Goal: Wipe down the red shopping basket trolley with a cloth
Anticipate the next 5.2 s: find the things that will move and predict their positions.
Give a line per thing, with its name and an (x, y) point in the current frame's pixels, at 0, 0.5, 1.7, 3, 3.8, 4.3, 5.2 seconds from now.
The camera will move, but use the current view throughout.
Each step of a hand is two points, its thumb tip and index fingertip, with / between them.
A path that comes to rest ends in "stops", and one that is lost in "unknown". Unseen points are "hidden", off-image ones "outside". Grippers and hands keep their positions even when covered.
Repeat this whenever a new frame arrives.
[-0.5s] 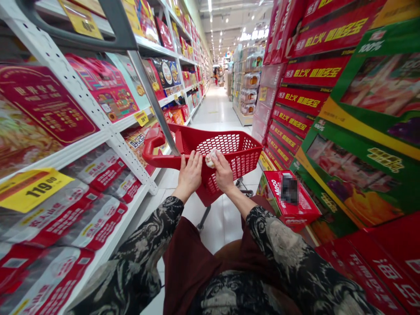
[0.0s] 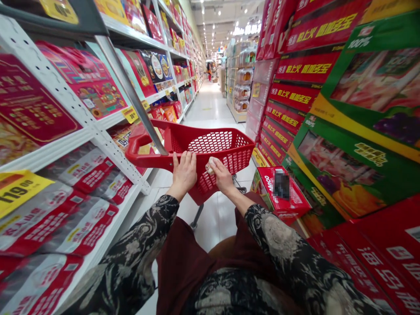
red shopping basket trolley: (200, 156) (197, 156) (191, 158) (181, 159) (177, 161) stops
crumpled white cloth: (211, 166) (216, 166) (221, 159) (222, 154) (217, 154) (232, 163) (228, 157)
left hand: (193, 168)/(195, 153) (201, 168)/(202, 154) (210, 166)/(212, 154) (208, 164)/(208, 155) (212, 166)/(213, 159) (214, 167)/(215, 157) (216, 171)/(217, 157)
right hand: (218, 171)/(209, 163) (218, 172)/(211, 166) (227, 164)/(220, 154) (227, 161)/(220, 155) (222, 161)/(214, 155) (238, 166)/(230, 161) (233, 163)/(226, 157)

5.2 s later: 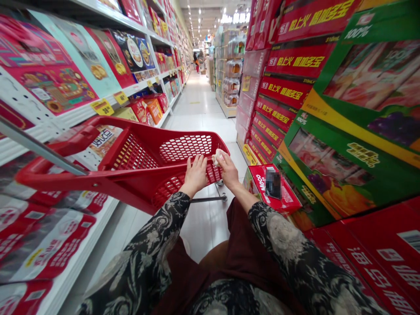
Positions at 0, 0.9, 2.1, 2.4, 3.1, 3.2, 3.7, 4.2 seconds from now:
red shopping basket trolley: (159, 168) (161, 164) (174, 164) (177, 164) (179, 162) (179, 162) (183, 162) (186, 160)
crumpled white cloth: (217, 157) (223, 155) (212, 160) (217, 169) (216, 163) (214, 163) (209, 153) (197, 155)
left hand: (204, 174)/(206, 158) (189, 175)/(187, 158) (194, 173)/(192, 156) (197, 172)/(196, 156) (194, 172)/(193, 156) (194, 172)/(193, 156) (173, 176)/(175, 156) (179, 176)/(178, 156)
right hand: (223, 164)/(215, 157) (225, 160)/(219, 154) (217, 170)/(209, 160) (223, 174)/(215, 166) (220, 171)/(212, 163) (220, 169)/(212, 160) (216, 161)/(207, 150) (203, 163)/(192, 155)

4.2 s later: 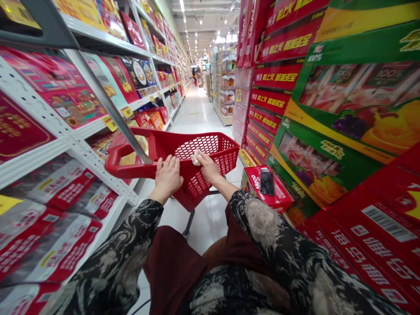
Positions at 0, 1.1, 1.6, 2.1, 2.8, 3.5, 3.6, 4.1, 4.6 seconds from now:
red shopping basket trolley: (187, 161) (196, 156) (197, 155) (198, 155) (194, 156) stops
crumpled white cloth: (196, 157) (178, 154) (178, 155) (172, 153) (182, 162) (157, 104) (167, 123) (153, 98) (173, 145)
left hand: (181, 174)/(180, 158) (167, 166)/(162, 153) (171, 166)/(166, 152) (171, 166)/(167, 153) (166, 170)/(165, 154) (173, 162)/(162, 142) (173, 164)/(163, 144) (174, 164)/(158, 141) (173, 165)/(160, 141)
right hand: (202, 164)/(192, 157) (181, 161)/(172, 155) (182, 163)/(174, 157) (178, 162)/(168, 155) (184, 173)/(176, 166) (162, 119)/(147, 114) (169, 137)/(158, 132) (163, 116)/(147, 107) (176, 154)/(166, 148)

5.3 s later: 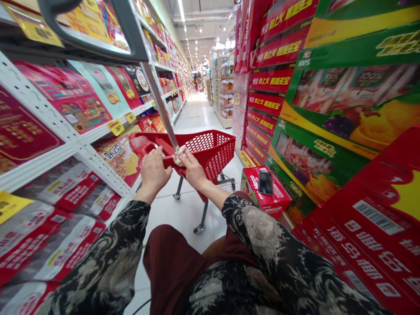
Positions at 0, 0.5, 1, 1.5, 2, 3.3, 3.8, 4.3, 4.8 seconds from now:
crumpled white cloth: (179, 156) (181, 154) (192, 152) (191, 154) (198, 149) (201, 150) (195, 147) (197, 144) (181, 149)
left hand: (169, 166)/(161, 147) (172, 165)/(165, 148) (172, 163)/(168, 152) (190, 163)/(182, 153) (187, 158)/(181, 147) (191, 159)/(183, 147) (191, 162)/(185, 147) (190, 161)/(186, 147) (204, 148)/(204, 135)
right hand: (185, 165)/(177, 156) (184, 161)/(177, 151) (200, 157)/(191, 148) (201, 157)/(188, 149) (204, 151)/(192, 144) (204, 157)/(199, 146) (198, 155)/(194, 144) (201, 151)/(197, 139) (201, 140)/(200, 127)

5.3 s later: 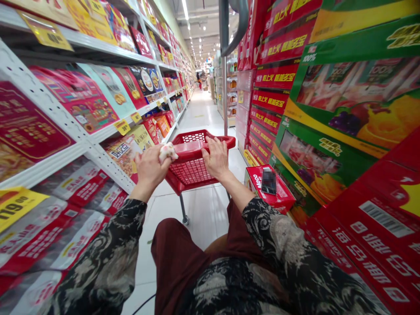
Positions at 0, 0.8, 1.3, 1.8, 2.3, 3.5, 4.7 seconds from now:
crumpled white cloth: (168, 153) (148, 157) (181, 153) (187, 153) hidden (219, 140) (212, 140)
left hand: (171, 157)/(168, 145) (150, 161)/(148, 151) (182, 157)/(181, 146) (186, 155)/(185, 144) (191, 147)/(190, 134) (193, 161)/(187, 146) (186, 161)/(180, 146)
right hand: (204, 149)/(205, 138) (203, 156)/(201, 144) (203, 157)/(201, 145) (199, 161)/(199, 145) (177, 150)/(171, 139) (220, 145)/(215, 142) (218, 144)/(213, 136)

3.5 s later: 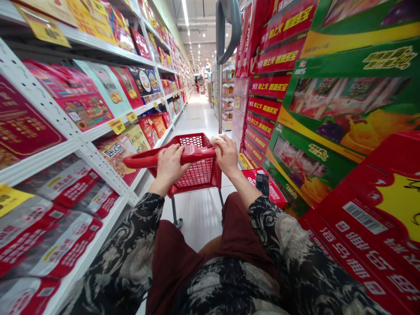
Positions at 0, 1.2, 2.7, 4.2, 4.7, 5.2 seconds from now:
red shopping basket trolley: (190, 163) (188, 163) (183, 165) (181, 165) (182, 164) (184, 164)
crumpled white cloth: (216, 142) (209, 142) (191, 145) (186, 146) (189, 145) (195, 142)
left hand: (190, 161)/(184, 147) (182, 162)/(177, 146) (187, 160)/(182, 145) (170, 161)/(166, 159) stops
right hand: (216, 147)/(212, 144) (215, 146)/(210, 137) (198, 149)/(192, 141) (193, 151)/(184, 144) (196, 149)/(187, 142) (203, 146)/(195, 138)

